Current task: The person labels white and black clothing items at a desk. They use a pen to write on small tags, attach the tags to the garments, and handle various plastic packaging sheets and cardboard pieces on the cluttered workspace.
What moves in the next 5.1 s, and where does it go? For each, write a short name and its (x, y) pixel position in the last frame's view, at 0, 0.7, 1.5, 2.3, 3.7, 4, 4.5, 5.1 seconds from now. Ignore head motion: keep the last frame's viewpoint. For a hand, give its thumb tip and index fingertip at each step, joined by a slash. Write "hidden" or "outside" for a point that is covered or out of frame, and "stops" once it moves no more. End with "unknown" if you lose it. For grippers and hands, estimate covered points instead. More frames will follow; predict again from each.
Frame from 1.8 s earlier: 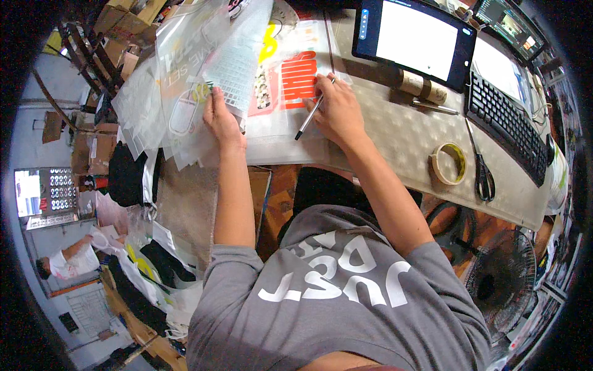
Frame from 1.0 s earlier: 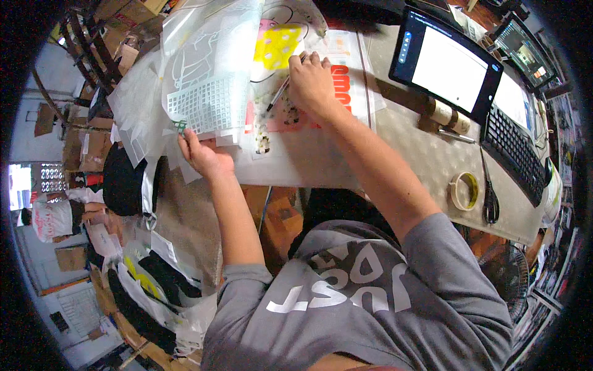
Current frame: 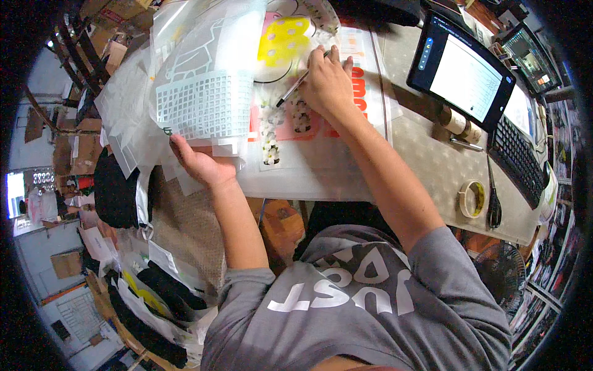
clear ballpoint pen: (294, 88) (309, 42) (319, 105) (233, 107) (281, 92) (187, 99) (274, 89) (463, 119)
stack of translucent printed transfer sheets: (148, 97) (188, 98) (197, 91) (169, 91) (194, 91) (157, 90) (141, 103) (140, 92)
transfer sheet with green net design: (206, 85) (269, 77) (310, 94) (303, 92) (296, 104) (228, 67) (195, 93) (197, 83)
translucent sheet with script lettering: hidden hidden hidden hidden hidden (297, 83) (296, 100) (428, 131)
left hand: (172, 135)/(176, 120) (270, 149)/(278, 127) (238, 124)/(240, 114) (181, 155)/(161, 147) (250, 148)/(202, 135) (216, 123)/(194, 120) (198, 125)/(185, 123) (194, 118)/(176, 115)
right hand: (307, 73)/(315, 52) (309, 41)/(315, 31) (316, 94)/(327, 81) (231, 98)/(249, 72) (309, 74)/(310, 62) (197, 81)/(210, 58) (289, 73)/(289, 63) (465, 103)/(477, 104)

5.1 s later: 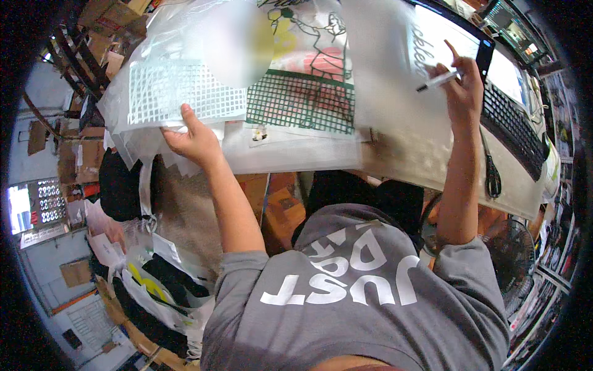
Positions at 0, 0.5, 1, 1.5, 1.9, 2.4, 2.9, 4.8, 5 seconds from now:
clear ballpoint pen: (439, 81) (470, 172) (443, 194) hidden hidden hidden (462, 141) hidden hidden
stack of translucent printed transfer sheets: (139, 88) (231, 85) stops
translucent sheet with script lettering: (408, 97) (423, 157) (196, 195) (131, 287) (145, 292) hidden hidden hidden hidden
left hand: (186, 105)/(171, 104) (346, 168)/(321, 101) (117, 256)/(92, 238) (132, 319)/(127, 319) (148, 328)/(138, 328) (108, 254)/(89, 242) (365, 23)/(356, 20) (211, 62)/(195, 50) (124, 183)/(111, 184)
right hand: (439, 64)/(451, 65) (462, 151)/(477, 144) (433, 176)/(442, 169) (475, 120)/(453, 115) (470, 106)/(453, 108) (502, 144)/(498, 141) (461, 127)/(462, 118) (501, 118)/(494, 120) (487, 124)/(483, 113)

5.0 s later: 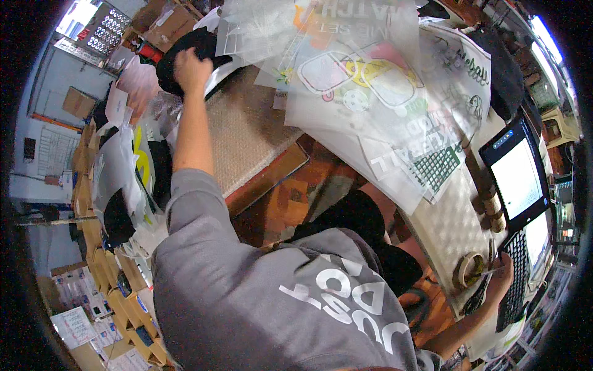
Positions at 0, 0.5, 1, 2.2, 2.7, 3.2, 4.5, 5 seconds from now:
clear ballpoint pen: hidden (494, 283) (472, 309) (442, 313) (445, 292) (446, 307) (412, 342) (399, 331)
masking tape roll: (471, 269) (471, 269) (471, 269) (468, 273) (467, 265) (464, 260) (484, 251) (486, 255)
black-handled scissors: (478, 293) (478, 293) (478, 293) (478, 293) (478, 293) (478, 293) (431, 311) (422, 291)
folded black shorts: (186, 59) (188, 36) (192, 8) (406, 174) (405, 184) (429, 186) (415, 174) (415, 174)
left hand: (203, 56)/(192, 48) (173, 78)/(165, 71) outside (405, 115)/(399, 95) (392, 240)/(383, 231) (466, 231)/(470, 209) (470, 242)/(469, 246) (471, 246)/(470, 249)
right hand: (499, 264)/(503, 254) (491, 283)/(498, 276) (484, 295)/(490, 293) (454, 293)/(464, 286) (454, 278)/(462, 270) (454, 280)/(464, 276) (415, 324)/(420, 322) (403, 304)/(409, 310)

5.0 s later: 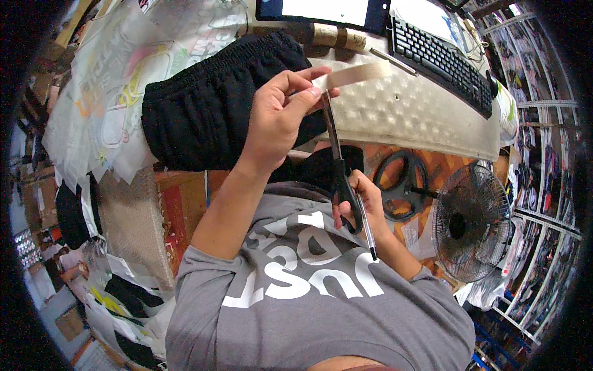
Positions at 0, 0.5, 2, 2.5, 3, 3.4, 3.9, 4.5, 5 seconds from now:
clear ballpoint pen: (365, 225) (415, 171) (230, 102) (217, 90) (213, 98) (213, 100) (219, 93) (225, 95) (212, 101)
masking tape roll: (357, 73) (347, 85) (357, 82) stops
black-handled scissors: (340, 172) (412, 137) (415, 111) stops
folded black shorts: (221, 104) (221, 104) (286, 103) (255, 119) (243, 124) (243, 127) (246, 122) (263, 112) (273, 110)
small masking tape label: (319, 84) hidden hidden (186, 118) (187, 116) (188, 117) (187, 116) (183, 119) (176, 126)
left hand: (314, 89)/(319, 92) (331, 100)/(328, 97) (182, 114)/(175, 106) (179, 119)/(179, 101) (176, 120)/(178, 101) (178, 120)/(179, 102) (177, 119)/(179, 101) (173, 119)/(175, 100) (168, 122)/(170, 104)
right hand: (332, 203)/(353, 198) (413, 151)/(419, 152) (176, 81)/(185, 74) (176, 95)/(191, 103) (176, 104)/(191, 106) (177, 104)/(192, 107) (180, 101)/(195, 105) (179, 99)/(191, 106) (175, 101)/(190, 106)

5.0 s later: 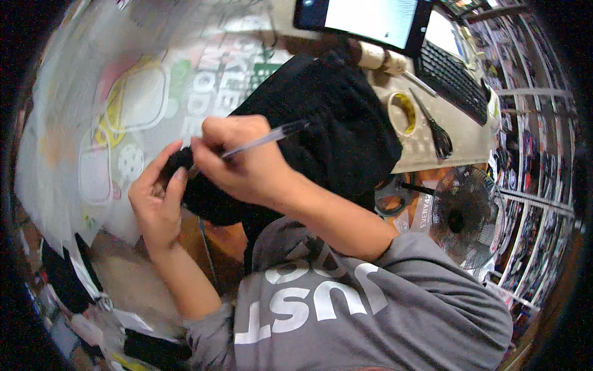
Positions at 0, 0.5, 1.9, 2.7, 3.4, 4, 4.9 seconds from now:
clear ballpoint pen: (255, 143) (272, 131) (433, 100) hidden hidden hidden hidden
masking tape roll: (402, 113) (402, 113) (402, 113) (403, 111) (394, 103) (394, 99) (395, 103)
folded black shorts: (306, 139) (265, 166) (217, 121) (307, 186) (187, 362) outside outside
small masking tape label: (193, 172) (202, 164) hidden (195, 203) hidden hidden hidden
left hand: (180, 168)/(178, 140) (188, 164)/(186, 137) (149, 170)/(123, 164) (264, 218)/(238, 197) unknown
right hand: (197, 143)/(220, 150) (200, 135)/(227, 144) (432, 113)/(439, 102) (394, 103)/(394, 92) (392, 98)/(387, 85) (396, 95)/(391, 83) (397, 102)/(394, 88)

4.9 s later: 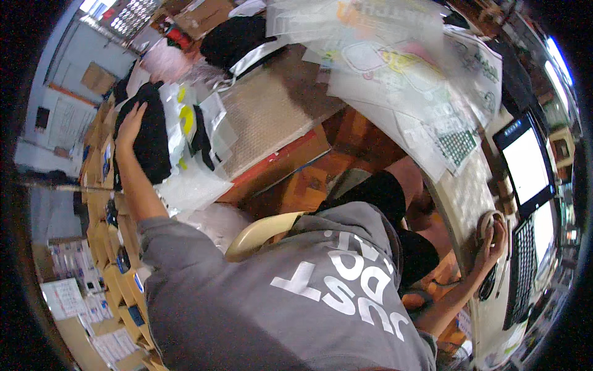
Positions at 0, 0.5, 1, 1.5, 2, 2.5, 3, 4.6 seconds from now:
small yellow ball transfer: hidden hidden hidden hidden (239, 366) (243, 365) outside hidden
left hand: (143, 108)/(137, 101) (417, 111)/(428, 100) (491, 298)/(494, 291) (474, 340)/(478, 334) (472, 344)/(477, 340) (513, 269)/(518, 263) (463, 325)/(477, 319) outside
right hand: (493, 229)/(498, 222) (483, 301)/(497, 303) outside (259, 357)/(254, 355) (261, 370)/(259, 362) (238, 355)/(234, 356) outside (498, 284)/(503, 280)

